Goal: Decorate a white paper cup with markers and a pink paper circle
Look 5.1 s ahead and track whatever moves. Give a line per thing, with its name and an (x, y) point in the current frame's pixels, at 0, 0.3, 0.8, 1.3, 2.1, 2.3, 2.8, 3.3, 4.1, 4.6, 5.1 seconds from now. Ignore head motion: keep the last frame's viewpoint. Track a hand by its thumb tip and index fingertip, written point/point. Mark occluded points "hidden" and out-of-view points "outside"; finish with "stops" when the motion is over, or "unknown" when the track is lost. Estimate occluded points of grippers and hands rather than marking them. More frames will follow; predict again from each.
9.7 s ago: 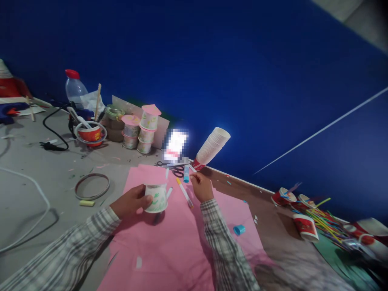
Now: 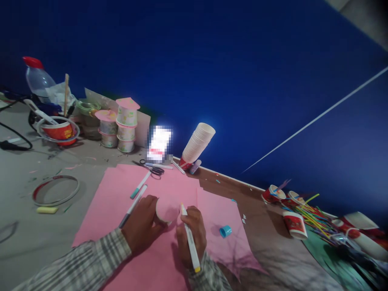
white marker with yellow end: (190, 238) (194, 243) (192, 238) (191, 234) (198, 239) (192, 235) (191, 234) (191, 234) (196, 234) (193, 228) (195, 226)
right hand: (180, 229)/(181, 219) (185, 230)/(181, 225) (183, 222)/(178, 222) (182, 220)/(178, 220) (188, 221)/(184, 228) (183, 220)/(180, 222) (181, 217)/(178, 219) (180, 219)/(178, 222) (186, 218)/(182, 226) (184, 216)/(181, 218) (186, 214)/(183, 216)

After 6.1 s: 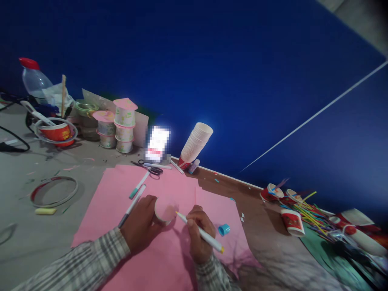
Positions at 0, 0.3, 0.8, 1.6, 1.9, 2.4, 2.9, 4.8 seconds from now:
white marker with yellow end: (199, 231) (196, 241) (189, 246) (191, 246) (187, 249) (187, 248) (189, 247) (193, 241)
right hand: (190, 218)/(188, 223) (185, 226)/(183, 230) (176, 234)/(176, 234) (179, 233)/(179, 235) (174, 237)/(175, 236) (174, 235)/(176, 235) (176, 234)/(177, 235) (183, 226)/(182, 227)

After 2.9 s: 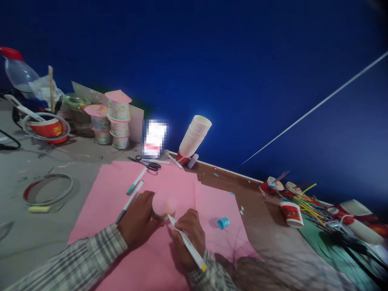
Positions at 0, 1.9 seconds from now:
right hand: (174, 229)/(175, 230) (181, 221)/(179, 222)

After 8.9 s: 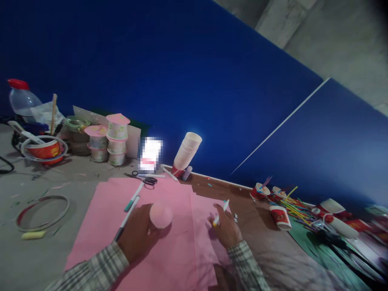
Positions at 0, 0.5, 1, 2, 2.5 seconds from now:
white marker with yellow end: (221, 213) (195, 176) (206, 177) (176, 211) (175, 212)
blue and white glue stick: (187, 173) (188, 172) (198, 174) (160, 208) (156, 209)
right hand: (209, 218)/(211, 205) (189, 173)/(191, 171) (197, 172)/(199, 174) (157, 211)/(158, 205) (155, 211)/(156, 206)

